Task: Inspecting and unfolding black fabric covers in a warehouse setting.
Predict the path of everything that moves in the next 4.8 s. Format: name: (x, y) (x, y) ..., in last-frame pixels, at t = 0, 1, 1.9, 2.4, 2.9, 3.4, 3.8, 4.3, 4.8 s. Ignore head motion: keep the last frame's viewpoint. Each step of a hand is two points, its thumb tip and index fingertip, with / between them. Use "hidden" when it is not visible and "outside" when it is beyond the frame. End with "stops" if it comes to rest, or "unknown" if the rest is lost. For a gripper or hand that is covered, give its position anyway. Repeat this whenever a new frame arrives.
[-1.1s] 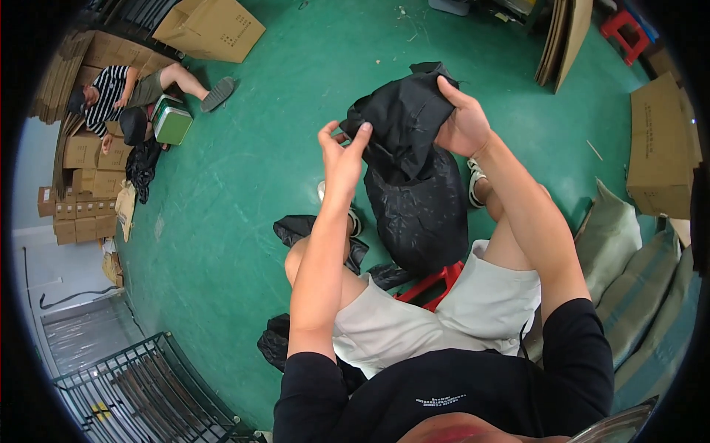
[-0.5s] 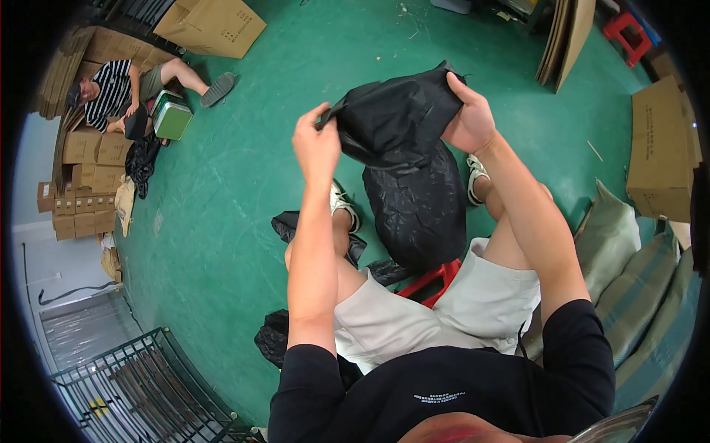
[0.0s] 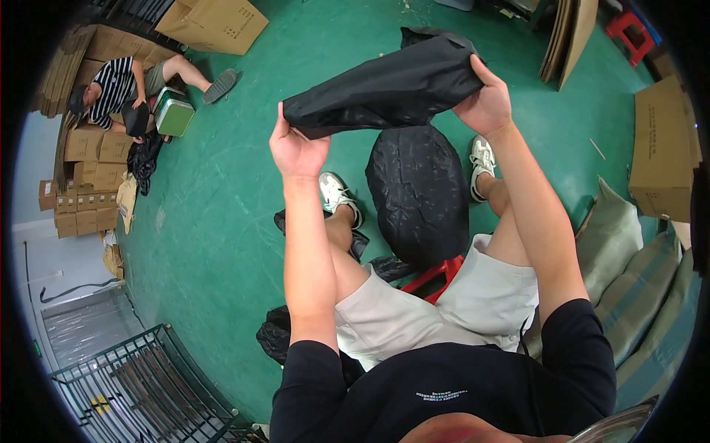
black fabric cover: (386, 89) (408, 156) (395, 156) (429, 116) (409, 115) (398, 132) (388, 103) (385, 126) (388, 121)
left hand: (280, 104)/(302, 89) (385, 165)/(391, 139) (350, 111)/(369, 119) (388, 149)/(398, 104) (338, 138)/(355, 93) (330, 106)/(348, 95) (317, 105)/(337, 93) (305, 114)/(345, 99) (333, 109)/(335, 92)
right hand: (474, 58)/(448, 50) (408, 149)/(397, 146) (439, 150)/(412, 134) (472, 67)/(447, 66) (496, 55)/(447, 59) (446, 81)/(426, 88) (443, 77)/(419, 75) (444, 75)/(431, 75) (444, 90)/(445, 76)

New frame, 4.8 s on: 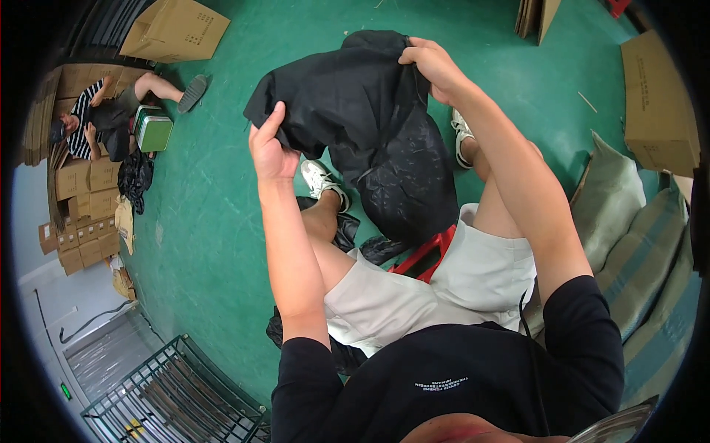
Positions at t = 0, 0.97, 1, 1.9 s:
black fabric cover: (344, 102) (339, 68) (335, 61) (395, 158)
left hand: (282, 103)/(282, 84) (294, 86)/(290, 69) (290, 85)/(286, 67) (365, 196)/(366, 204)
right hand: (400, 59)/(402, 44) (387, 33)/(380, 24) (389, 31)/(382, 22) (445, 172)/(454, 168)

